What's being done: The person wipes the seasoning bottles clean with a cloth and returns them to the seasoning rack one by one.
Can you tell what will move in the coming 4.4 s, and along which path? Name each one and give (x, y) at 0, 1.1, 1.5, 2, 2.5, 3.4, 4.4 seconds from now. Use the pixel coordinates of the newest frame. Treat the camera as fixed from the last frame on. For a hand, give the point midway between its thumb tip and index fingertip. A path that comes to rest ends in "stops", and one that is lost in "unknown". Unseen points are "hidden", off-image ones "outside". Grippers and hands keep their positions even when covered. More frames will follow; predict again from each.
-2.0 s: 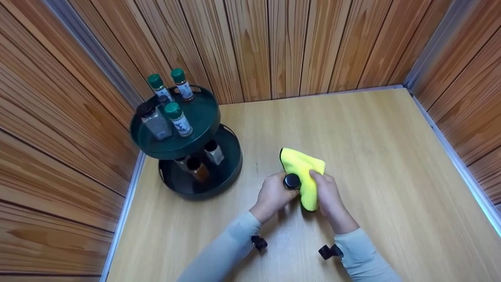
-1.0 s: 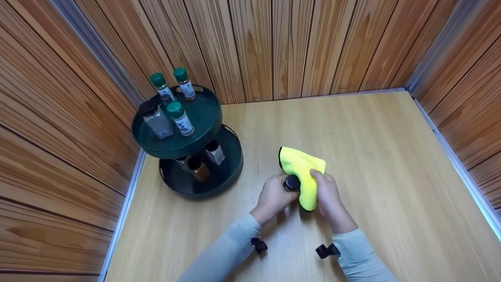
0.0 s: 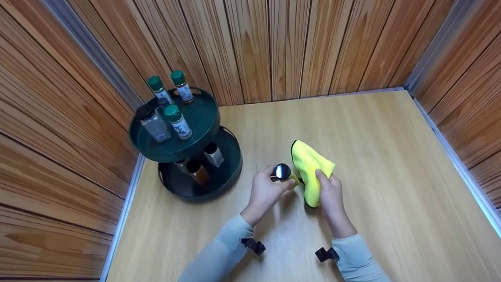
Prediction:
black-capped bottle of yellow seasoning: (287, 176) (292, 174) (296, 177) (295, 170) (289, 172) (279, 167) (250, 163)
yellow cloth with black trim: (311, 169) (310, 183) (315, 174) (310, 180) (312, 170) (302, 178) (305, 175)
left hand: (295, 178) (296, 173) (301, 176) (299, 168) (293, 172) (283, 166) (257, 162)
right hand: (318, 172) (323, 176) (330, 171) (322, 174) (327, 166) (318, 169) (319, 174)

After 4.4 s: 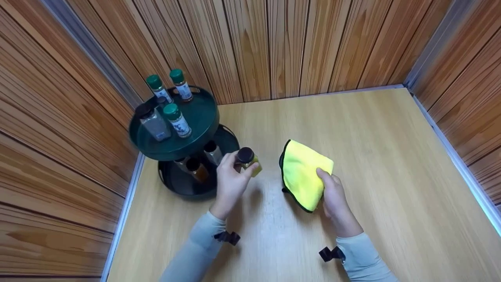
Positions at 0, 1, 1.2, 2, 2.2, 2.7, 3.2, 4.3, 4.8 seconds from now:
black-capped bottle of yellow seasoning: (250, 161) (223, 159) (221, 160) (219, 163) stops
yellow cloth with black trim: (305, 173) (309, 174) (310, 174) (315, 173) (316, 173) (318, 174) (321, 172) (328, 164) (323, 167)
left hand: (256, 160) (228, 155) (225, 155) (226, 159) (226, 161) (226, 162) (226, 163) (224, 158) (222, 157)
right hand: (318, 172) (321, 173) (322, 172) (327, 171) (327, 172) (330, 172) (333, 171) (337, 166) (331, 170)

